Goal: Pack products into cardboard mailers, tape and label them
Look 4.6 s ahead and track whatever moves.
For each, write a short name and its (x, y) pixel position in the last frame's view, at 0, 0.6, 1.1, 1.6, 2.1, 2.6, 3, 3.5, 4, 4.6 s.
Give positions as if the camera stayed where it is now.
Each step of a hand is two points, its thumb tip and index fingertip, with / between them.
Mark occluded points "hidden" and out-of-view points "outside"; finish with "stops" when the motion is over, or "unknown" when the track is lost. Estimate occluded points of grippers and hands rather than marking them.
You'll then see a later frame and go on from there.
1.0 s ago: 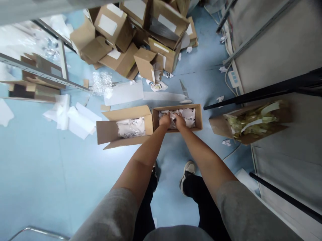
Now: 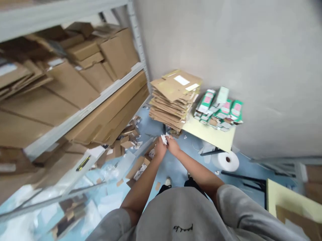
crumpled white packing paper: (164, 139) outside outside outside outside outside stops
left hand: (166, 144)/(166, 138) (286, 192)/(292, 187) outside outside outside outside outside outside outside outside
right hand: (168, 144)/(164, 139) (294, 202)/(295, 190) outside outside outside outside outside outside outside outside

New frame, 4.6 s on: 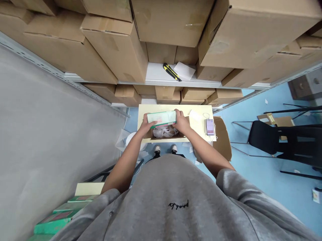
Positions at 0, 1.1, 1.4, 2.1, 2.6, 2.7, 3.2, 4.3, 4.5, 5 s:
green and white product box: (162, 118) (165, 132) (166, 130) (166, 132) (168, 133) (168, 133) (168, 133) (168, 133) (168, 133) hidden
left hand: (156, 121)/(151, 114) (161, 132)/(154, 129) (162, 132)/(154, 127) (163, 135)/(159, 129) (165, 136)/(160, 117) (164, 136)/(160, 117) (160, 143)/(159, 120) (148, 148)/(142, 142) (139, 182)/(131, 178) outside
right hand: (174, 124)/(174, 111) (176, 137)/(175, 127) (176, 136)/(174, 126) (171, 136)/(172, 128) (172, 136)/(173, 118) (171, 137)/(174, 118) (177, 141)/(172, 121) (153, 145)/(148, 139) (143, 174)/(135, 170) outside

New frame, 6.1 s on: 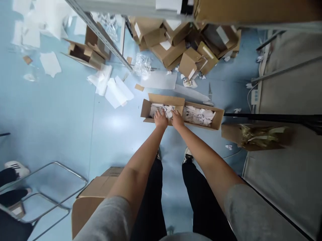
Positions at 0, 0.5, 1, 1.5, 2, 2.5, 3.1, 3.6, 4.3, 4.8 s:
crumpled white packing paper: (166, 111) (164, 112) (165, 115) (162, 111) (271, 233) hidden hidden hidden hidden hidden
left hand: (167, 119)/(162, 109) (165, 116)/(165, 107) (163, 112)/(163, 111) (160, 119)/(162, 113) (236, 221)/(256, 206) unknown
right hand: (172, 119)/(171, 111) (166, 114)/(165, 107) (167, 112)/(165, 113) (169, 118)/(163, 115) outside/(258, 220) unknown

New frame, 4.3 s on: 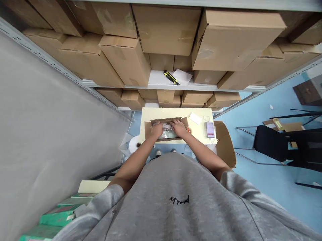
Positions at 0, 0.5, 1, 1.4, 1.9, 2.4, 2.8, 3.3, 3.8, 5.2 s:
left hand: (162, 129)/(165, 124) (163, 129)/(164, 130) (158, 127)/(161, 124) (151, 130)/(147, 121) (156, 126)/(154, 122) (161, 136)/(161, 130) (161, 133)/(156, 121) (161, 134)/(162, 127) (164, 137)/(161, 126) (163, 134)/(163, 126)
right hand: (172, 127)/(170, 124) (172, 127)/(170, 125) (181, 125)/(182, 117) (181, 127)/(183, 119) (178, 117)/(179, 121) (174, 135)/(173, 125) (178, 131)/(175, 127) (173, 132)/(172, 123) (168, 136)/(170, 125) unknown

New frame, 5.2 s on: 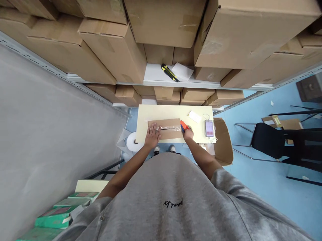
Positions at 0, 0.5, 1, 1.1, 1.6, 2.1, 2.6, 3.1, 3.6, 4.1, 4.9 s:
blue and orange tape dispenser: hidden (188, 121) (159, 136) (157, 136) (152, 139) (152, 140) (150, 140) (150, 137) (150, 137) (148, 138) (150, 135)
left hand: (161, 135)/(161, 126) (161, 135)/(160, 127) (157, 133)/(158, 129) (155, 132)/(157, 128) (154, 125)/(157, 128) (154, 126)/(157, 129) (157, 129)/(156, 130) (149, 128)/(147, 130) (148, 130)/(145, 133) (147, 128)/(147, 131) (154, 129)/(151, 120)

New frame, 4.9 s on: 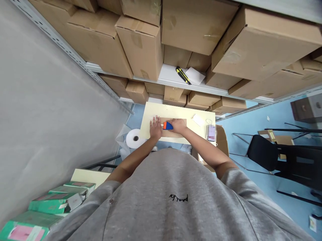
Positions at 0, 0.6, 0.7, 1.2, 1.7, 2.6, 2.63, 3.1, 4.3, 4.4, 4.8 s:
long brown cardboard mailer: (171, 128) (170, 128) (170, 128) (172, 128) (173, 128) (174, 128) (174, 128) (175, 127) (174, 128) (174, 127) (177, 125)
blue and orange tape dispenser: (169, 126) (170, 126) (172, 126) (185, 127) (193, 128) (196, 128) (196, 128) (194, 129) (195, 128) (195, 128) (201, 123)
left hand: (161, 126)/(159, 117) (162, 125)/(160, 117) (162, 125)/(160, 117) (162, 125)/(160, 117) (162, 126)/(159, 117) (183, 129)/(182, 119) (183, 129)/(182, 120) (183, 130)/(184, 121) (182, 141)/(186, 123) (181, 140)/(187, 123) (180, 136)/(185, 118)
right hand: (170, 130)/(168, 122) (171, 132)/(169, 122) (173, 132)/(171, 122) (187, 131)/(183, 121) (196, 133)/(192, 123) (199, 133)/(195, 123) (200, 133)/(195, 123) (198, 131)/(192, 124) (198, 133)/(198, 126) (197, 133)/(198, 128) (200, 128)/(204, 122)

